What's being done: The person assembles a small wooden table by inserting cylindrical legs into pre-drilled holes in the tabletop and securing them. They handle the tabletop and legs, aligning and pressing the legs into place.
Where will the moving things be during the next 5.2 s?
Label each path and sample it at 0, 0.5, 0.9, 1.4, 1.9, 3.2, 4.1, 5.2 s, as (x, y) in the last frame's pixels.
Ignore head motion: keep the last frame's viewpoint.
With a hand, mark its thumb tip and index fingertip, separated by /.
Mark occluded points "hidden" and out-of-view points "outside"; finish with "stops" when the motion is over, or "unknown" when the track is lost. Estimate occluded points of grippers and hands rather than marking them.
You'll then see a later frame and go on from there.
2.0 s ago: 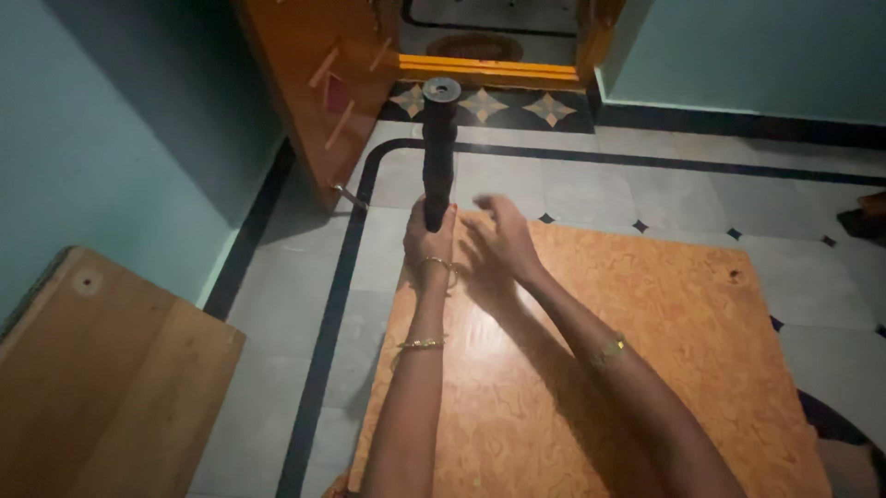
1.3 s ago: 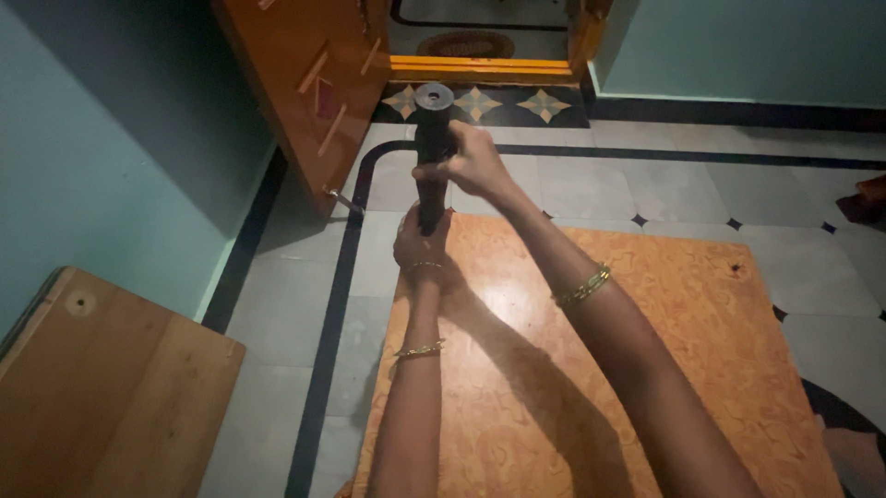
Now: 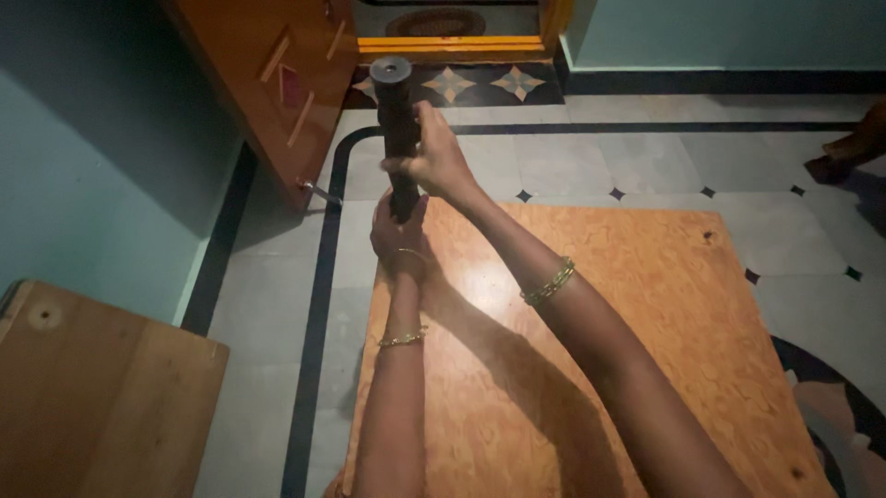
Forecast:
black turned leg segment with flat cap: (396, 108) (398, 108) (397, 109) (396, 106) (402, 100) (782, 211) (783, 405) hidden
hollow black turned leg segment: (403, 195) (421, 212) stops
left hand: (426, 202)/(400, 191) (419, 235)/(402, 207) (419, 238)/(401, 205) (418, 234)/(403, 210) (419, 236)/(403, 207) (445, 247)/(403, 214) (651, 307)/(634, 284) (614, 322)/(598, 285)
right hand: (385, 169)/(405, 119) (393, 160)/(406, 113) (392, 163)/(404, 115) (396, 168)/(399, 113) (379, 174)/(410, 116) (876, 192)/(866, 182) (792, 399)/(805, 384) (795, 314)/(799, 302)

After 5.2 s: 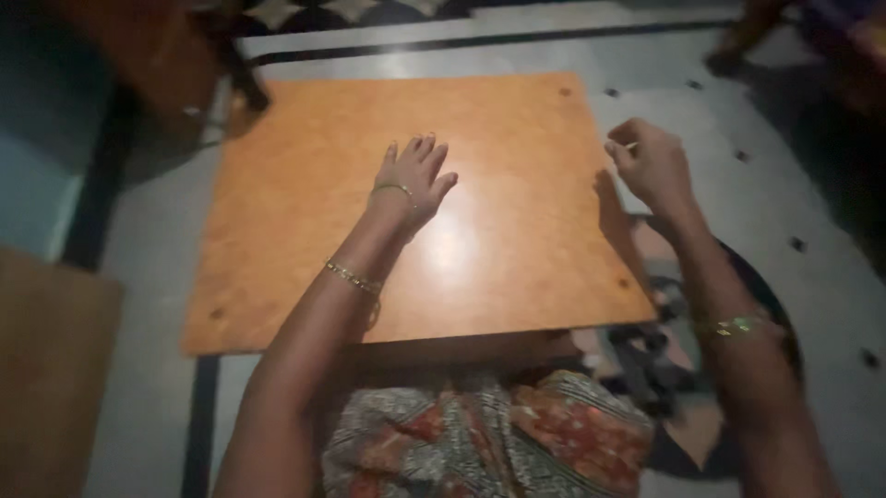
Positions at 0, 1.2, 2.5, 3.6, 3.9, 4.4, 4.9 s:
short black leg connector: (216, 28) (245, 23) (253, 38) (247, 22) stops
left hand: (450, 174)/(438, 144) (294, 136)/(265, 109) (292, 102)/(266, 96) (296, 102)/(277, 95) (301, 103)/(279, 94) (299, 104)/(272, 91) (303, 107)/(281, 97)
right hand: (609, 147)/(615, 137) (223, 45)/(259, 19) (248, 61)/(247, 30) (236, 45)/outside (253, 49)/(214, 8) (258, 52)/(243, 14) (238, 48)/(243, 6)

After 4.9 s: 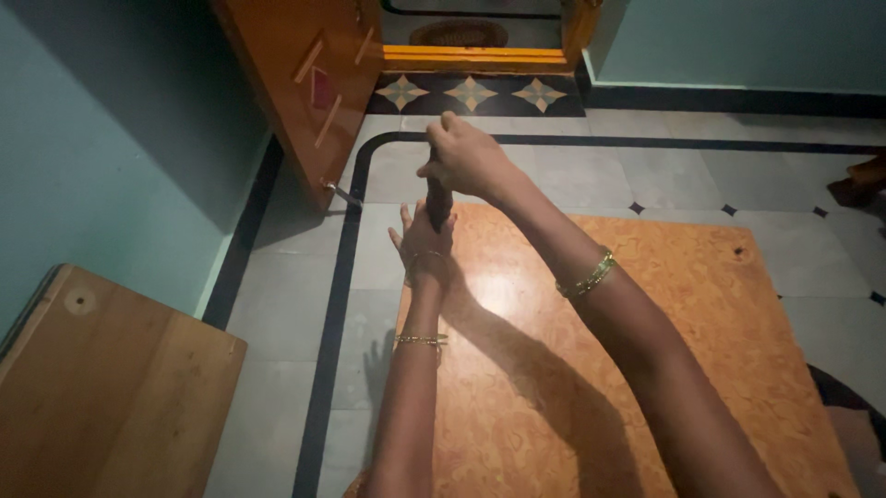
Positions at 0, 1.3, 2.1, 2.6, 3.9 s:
short black leg connector: (438, 149) (675, 178) outside (857, 487) hidden
left hand: (453, 218)/(431, 205) (448, 218)/(437, 210) (595, 277)/(585, 256) (716, 332)/(701, 319) (626, 333)/(620, 311)
right hand: (425, 175)/(437, 140) (671, 189)/(690, 167) outside (865, 489)/(860, 475) (690, 372)/(684, 352)

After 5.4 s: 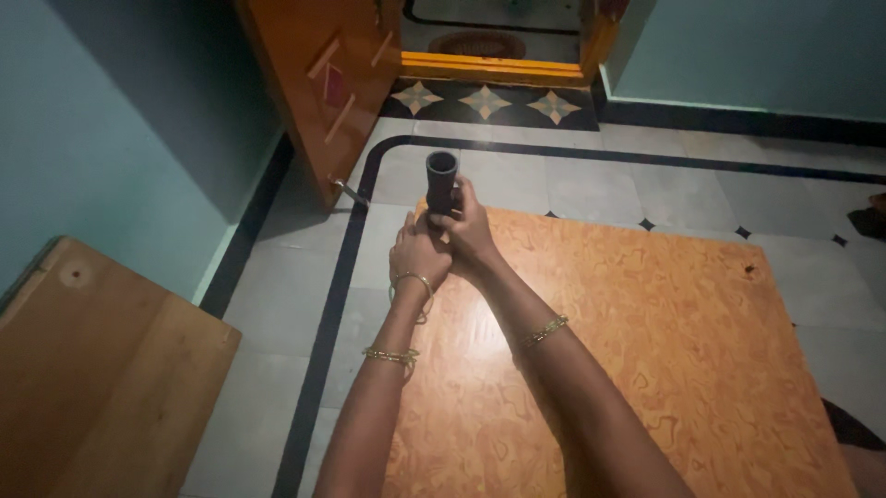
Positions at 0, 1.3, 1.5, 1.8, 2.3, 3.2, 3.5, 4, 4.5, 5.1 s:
left hand: (442, 245)/(425, 212) (442, 243)/(428, 217) (446, 245)/(432, 228) (441, 241)/(432, 221) (443, 235)/(429, 219) (440, 239)/(427, 217) (441, 243)/(427, 218) (444, 238)/(428, 216) (450, 240)/(415, 213) (437, 240)/(424, 207)
right hand: (430, 217)/(440, 179) (431, 220)/(455, 175) (433, 218)/(457, 180) (431, 221)/(459, 180) (435, 220)/(457, 180) (432, 220)/(448, 179) (436, 220)/(448, 182) (435, 216)/(455, 189) (450, 204)/(462, 176) (433, 219)/(456, 183)

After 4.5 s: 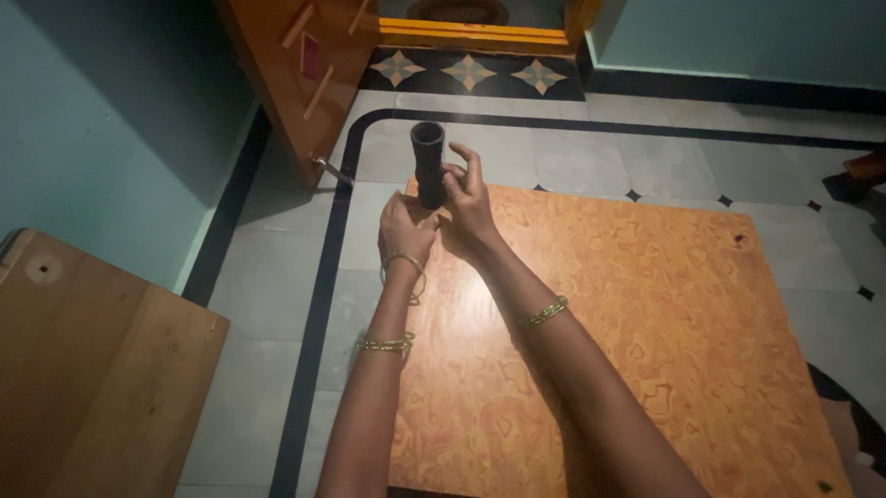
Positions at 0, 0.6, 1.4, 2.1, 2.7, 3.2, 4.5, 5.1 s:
right hand: (439, 179)/(450, 149) (422, 195)/(444, 157) (426, 186)/(430, 157) (425, 200)/(425, 154) (416, 200)/(435, 152) (428, 199)/(423, 155) (431, 165)/(442, 98) (424, 193)/(447, 139)

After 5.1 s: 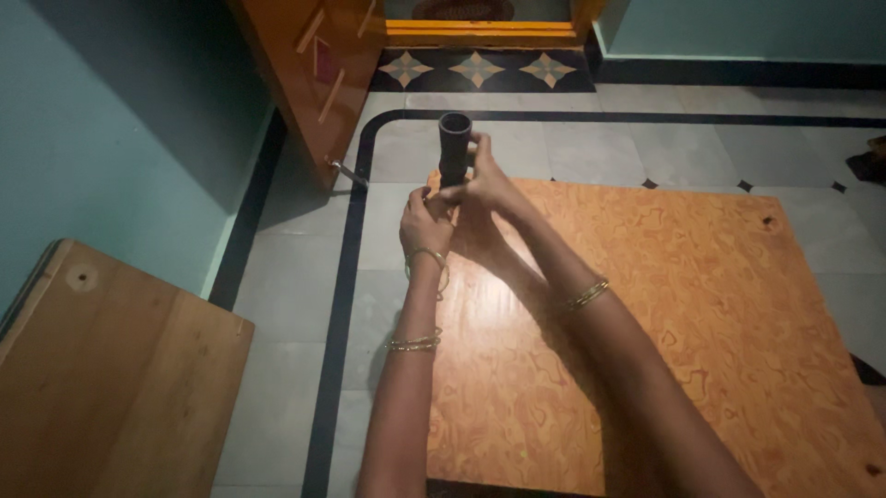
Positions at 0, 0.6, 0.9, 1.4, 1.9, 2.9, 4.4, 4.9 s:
hollow black turned leg segment: (454, 156) (430, 157) (477, 122) (521, 135) (884, 245) (833, 451) hidden hidden
orange wood-patterned tabletop: (622, 318) (622, 318) (622, 318) (622, 318) (622, 318) (622, 318) (597, 315) (595, 307)
left hand: (445, 211)/(426, 189) (446, 210)/(428, 189) (447, 211)/(427, 188) (443, 208)/(429, 187) (568, 244)/(556, 223) (748, 312)/(735, 288) (457, 286)/(435, 268) (449, 278)/(412, 282)
right hand: (444, 189)/(464, 135) (441, 188)/(452, 160) (479, 146)/(471, 144) (544, 153)/(525, 143) outside (849, 436)/(868, 432) (791, 300)/(782, 293) (798, 294)/(811, 320)

